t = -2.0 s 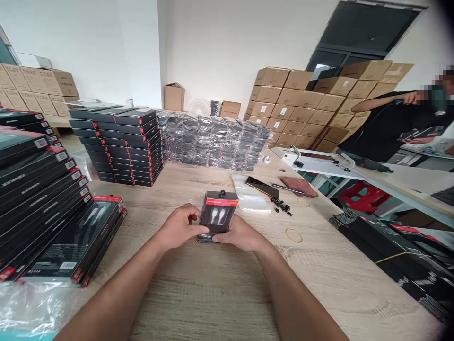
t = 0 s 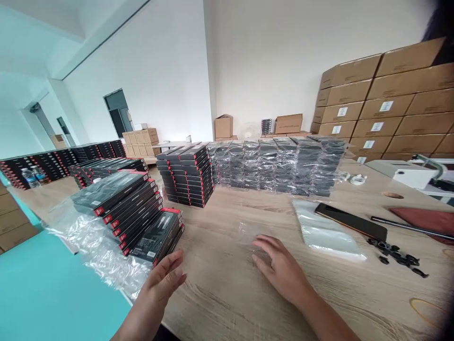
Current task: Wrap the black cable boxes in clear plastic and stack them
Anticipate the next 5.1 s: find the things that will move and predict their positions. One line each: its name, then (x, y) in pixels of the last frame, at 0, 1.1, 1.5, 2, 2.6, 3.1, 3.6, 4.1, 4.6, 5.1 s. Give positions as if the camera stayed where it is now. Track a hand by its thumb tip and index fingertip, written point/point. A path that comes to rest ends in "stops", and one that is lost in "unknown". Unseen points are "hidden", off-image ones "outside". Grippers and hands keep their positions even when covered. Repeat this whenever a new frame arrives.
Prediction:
black cable box with red top: (194, 151) (252, 211) (282, 243) (243, 279) (240, 276) (242, 272) (245, 273) (245, 268) (242, 270) (241, 274)
clear plastic bag: (250, 237) (250, 237) (250, 237) (250, 237) (281, 230) (296, 243) (265, 235) (259, 234) stops
right hand: (254, 252)/(251, 242) (272, 239)/(269, 226) (300, 231)/(294, 225) (278, 243)/(279, 234) (301, 225)/(304, 233) (329, 226)/(308, 229) (302, 220)/(307, 218) (263, 235)/(269, 228) (268, 234)/(273, 230) (269, 240)/(267, 233)

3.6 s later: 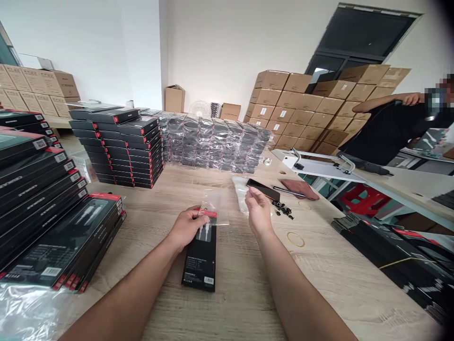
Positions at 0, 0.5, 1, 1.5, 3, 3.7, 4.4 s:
left hand: (211, 217)/(215, 218) (205, 209)/(209, 210) (209, 213)/(210, 215) (208, 216)/(204, 222) (208, 218)/(211, 213) (202, 214)/(204, 207) (202, 212)/(202, 210)
right hand: (246, 193)/(248, 191) (216, 210)/(220, 202) (220, 209)/(224, 203) (220, 213)/(219, 207) (225, 211)/(226, 215) (224, 215)/(223, 218) (223, 212)/(222, 215)

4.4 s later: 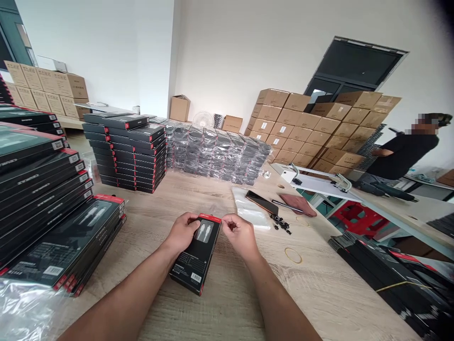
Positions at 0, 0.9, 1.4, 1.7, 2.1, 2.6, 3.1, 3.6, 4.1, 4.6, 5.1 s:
black cable box with red top: (196, 253) (215, 224) (218, 225) (234, 219) (234, 217) (194, 211) (68, 231) stops
black cable box with red top: (149, 131) (149, 131) (149, 131) (149, 131) (149, 131) (149, 131) (149, 131) (149, 135) (185, 225) (192, 243) (195, 252)
clear plastic bag: (213, 212) (219, 210) (218, 223) (231, 223) (230, 222) (192, 227) (64, 237) stops
clear plastic bag: hidden hidden hidden hidden hidden hidden hidden hidden hidden (248, 209) (241, 200)
left hand: (202, 221)/(202, 218) (201, 238)/(200, 232) (207, 241)/(203, 234) (216, 249)/(215, 234) (224, 242)/(221, 243) (175, 195)/(191, 215) unknown
right hand: (223, 222)/(221, 224) (218, 239)/(215, 227) (218, 240)/(214, 222) (243, 210)/(240, 205) (245, 209)/(240, 208) (204, 201)/(199, 205) (131, 181)/(137, 188) (145, 142)/(140, 126) (195, 244)/(189, 234) (253, 213)/(254, 216) (240, 196)/(238, 199)

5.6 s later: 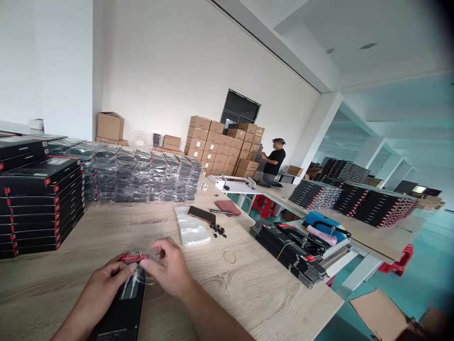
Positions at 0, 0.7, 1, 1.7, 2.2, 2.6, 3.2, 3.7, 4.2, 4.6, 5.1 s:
black cable box with red top: (124, 305) (123, 314) (123, 317) (123, 325) (125, 315) (130, 308) (131, 288) (154, 259) (153, 257) (165, 243) (104, 255)
clear plastic bag: (140, 262) (138, 253) (145, 253) (152, 250) (149, 243) (151, 242) (144, 228) (157, 238) (153, 253) (163, 253) (98, 271)
left hand: (138, 263)/(136, 274) (139, 263)/(137, 267) (139, 267)/(137, 268) (140, 274)/(139, 248) (143, 266)/(143, 250) (142, 260)/(146, 251) (134, 251)/(130, 245) (134, 290)/(136, 280) (148, 278)/(148, 266) (158, 282)/(156, 289) unknown
right hand: (144, 263)/(149, 251) (149, 256)/(151, 253) (165, 243)/(161, 245) (159, 251)/(155, 256) (160, 250)/(151, 252) (165, 247)/(165, 253) (158, 241)/(160, 245) (153, 264)/(151, 249) (159, 249)/(156, 238) (173, 229)/(169, 228) (116, 231)/(110, 239)

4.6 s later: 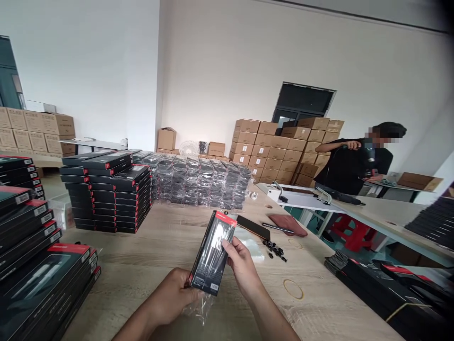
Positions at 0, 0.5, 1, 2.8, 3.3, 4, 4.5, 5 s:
black cable box with red top: (214, 253) (162, 252) (17, 289) stops
black cable box with red top: (133, 172) (133, 172) (133, 172) (185, 302) (187, 302) (184, 298) (186, 302) (187, 305)
clear plastic bag: (211, 262) (158, 264) (11, 297) stops
clear plastic bag: hidden hidden hidden (236, 238) (236, 237) (233, 260) (193, 260) (193, 256)
right hand: (221, 241)/(217, 238) (173, 232)/(168, 237) (121, 215)/(125, 217) (237, 238)/(241, 242) (239, 225)/(243, 231) (228, 219)/(229, 222) (199, 253)/(198, 249) (194, 268)/(192, 266)

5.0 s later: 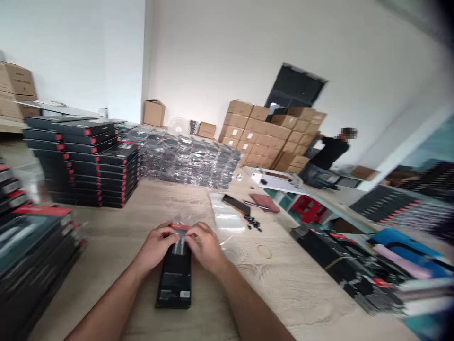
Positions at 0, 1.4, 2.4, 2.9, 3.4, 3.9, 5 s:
black cable box with red top: (176, 267) (168, 296) (172, 272) (175, 264) (187, 242) (188, 237) (184, 212)
clear plastic bag: (183, 227) (195, 235) (194, 226) (189, 220) (190, 208) (191, 224) (180, 228)
left hand: (177, 236)/(177, 243) (181, 258)/(183, 242) (181, 238)/(183, 229) (176, 233)/(180, 223) (180, 222)/(175, 209) unknown
right hand: (183, 238)/(182, 236) (205, 227)/(203, 227) (199, 226)/(201, 231) (200, 230)/(199, 233) (200, 221)/(203, 221) (192, 244)/(188, 232) (190, 204)/(188, 206)

